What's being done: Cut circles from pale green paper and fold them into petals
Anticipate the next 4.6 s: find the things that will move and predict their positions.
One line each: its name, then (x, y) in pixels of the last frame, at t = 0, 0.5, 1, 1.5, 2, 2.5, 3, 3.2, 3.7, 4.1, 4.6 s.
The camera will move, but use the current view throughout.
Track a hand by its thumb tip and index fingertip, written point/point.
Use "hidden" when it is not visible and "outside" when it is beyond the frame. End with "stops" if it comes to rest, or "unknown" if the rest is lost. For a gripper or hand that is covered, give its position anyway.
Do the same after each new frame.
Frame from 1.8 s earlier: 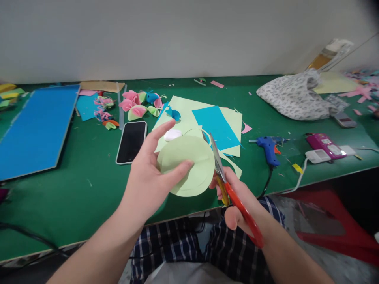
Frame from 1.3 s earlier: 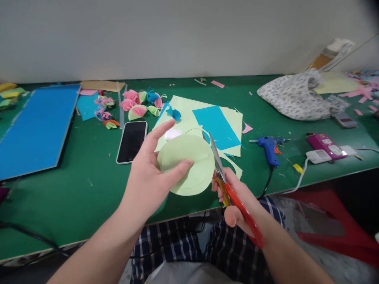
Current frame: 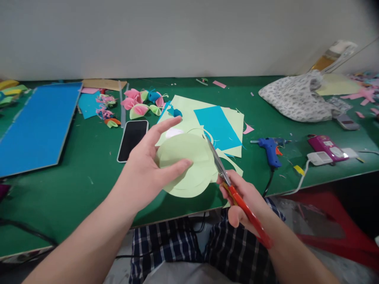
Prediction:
pale green paper circle: (186, 165) (184, 166) (183, 168) (183, 170) (189, 180) (190, 180) (186, 182) (185, 183) (187, 185) stops
red and yellow handled scissors: (230, 186) (231, 188) (235, 190) (237, 192) (234, 191) (235, 191) (237, 193) stops
left hand: (192, 162)/(182, 120) (191, 162)/(184, 120) (191, 163)/(185, 121) (191, 164)/(191, 123) (198, 173)/(197, 132) (197, 173)/(197, 133) (195, 174)/(200, 134) (196, 176)/(199, 135) (197, 178)/(200, 136) (198, 180)/(204, 136) (197, 179)/(204, 137)
right hand: (208, 213)/(217, 185) (212, 206)/(219, 189) (215, 211)/(223, 192) (222, 197)/(224, 193) (220, 184)/(219, 190) (217, 203)/(220, 191) (226, 226)/(224, 193) (226, 228)/(227, 195) unknown

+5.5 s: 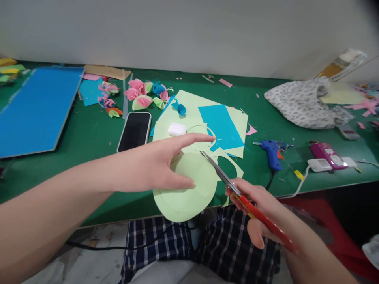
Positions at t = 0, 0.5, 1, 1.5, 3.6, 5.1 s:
pale green paper circle: (185, 186) (183, 189) (193, 174) (200, 162) (192, 157) (193, 155)
red and yellow handled scissors: (240, 196) (242, 198) (243, 183) (239, 165) (226, 182) (231, 182)
right hand: (225, 227)/(230, 200) (225, 210)/(238, 203) (227, 212)/(227, 185) (214, 169)/(226, 159) (204, 210)/(211, 177) (213, 191)/(216, 179)

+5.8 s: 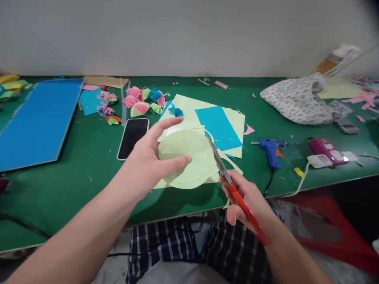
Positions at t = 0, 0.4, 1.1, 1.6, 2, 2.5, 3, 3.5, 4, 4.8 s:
pale green paper circle: (187, 159) (186, 160) (186, 162) (190, 162) (190, 162) (191, 162) (193, 163) (193, 167) stops
left hand: (193, 158)/(184, 120) (192, 157)/(184, 121) (192, 160)/(184, 124) (192, 161)/(175, 128) (194, 160)/(177, 128) (196, 157)/(178, 126) (198, 160)/(183, 128) (199, 164)/(188, 130) (201, 163)/(189, 130) (197, 163)/(190, 129)
right hand: (233, 219)/(219, 185) (226, 218)/(222, 186) (225, 212)/(217, 182) (205, 205)/(212, 180) (237, 213)/(214, 181) (233, 203)/(214, 180) unknown

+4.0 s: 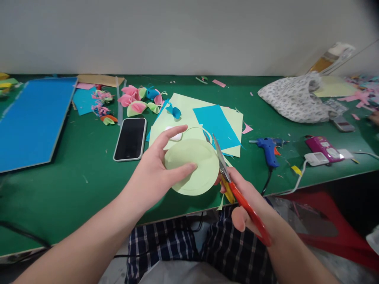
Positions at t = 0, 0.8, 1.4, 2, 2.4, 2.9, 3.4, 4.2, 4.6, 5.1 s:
pale green paper circle: (192, 167) (191, 167) (189, 168) (187, 170) (185, 172) (183, 173) (185, 177) stops
red and yellow handled scissors: (230, 182) (231, 184) (232, 185) (235, 187) (238, 188) (241, 188) (229, 186) (230, 188) (231, 188) (233, 188)
left hand: (199, 163)/(186, 129) (196, 163)/(187, 128) (194, 164)/(188, 127) (194, 165)/(189, 128) (194, 167)/(192, 128) (194, 170)/(191, 131) (195, 170)/(191, 132) (199, 171)/(194, 132) (199, 170)/(195, 133) (197, 171)/(198, 133)
right hand: (214, 187)/(215, 180) (214, 185)/(216, 181) (237, 217)/(221, 185) (215, 213)/(223, 189) (223, 190)/(230, 190) (225, 205)/(231, 191) (213, 225)/(209, 182) (212, 200)/(212, 186) (215, 190)/(218, 189) (213, 214)/(221, 190)

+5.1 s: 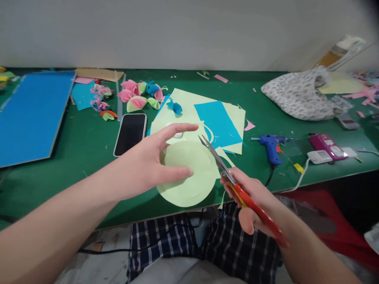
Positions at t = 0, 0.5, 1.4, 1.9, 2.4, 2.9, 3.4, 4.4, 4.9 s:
pale green paper circle: (187, 174) (186, 175) (187, 178) (191, 163) (202, 165) (190, 160) (183, 157) stops
red and yellow handled scissors: (235, 185) (233, 185) (232, 185) (238, 166) (242, 156) (237, 163) (219, 182) stops
left hand: (199, 168)/(199, 129) (199, 169)/(198, 129) (197, 173)/(201, 132) (195, 162)/(189, 129) (207, 163)/(188, 141) (195, 157)/(171, 133) (189, 155)/(159, 131) (190, 155)/(162, 130) (189, 155)/(162, 129)
right hand: (215, 211)/(223, 187) (216, 208)/(214, 178) (240, 236)/(221, 187) (216, 179)/(223, 165) (215, 163)/(228, 150) (235, 183)/(223, 157) (194, 209)/(205, 174) (200, 198)/(208, 180) (203, 189)/(207, 176)

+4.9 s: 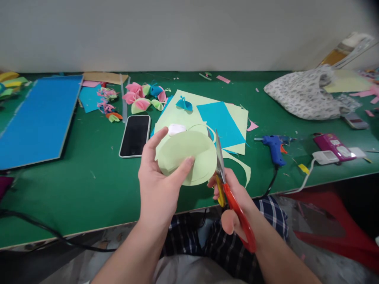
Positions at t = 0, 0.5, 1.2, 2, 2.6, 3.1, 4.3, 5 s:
left hand: (193, 155)/(166, 130) (194, 155)/(169, 130) (191, 154)/(170, 124) (187, 153)/(171, 119) (194, 156)/(175, 125) (196, 156)/(177, 125) (192, 154)/(178, 120) (189, 155)/(178, 118)

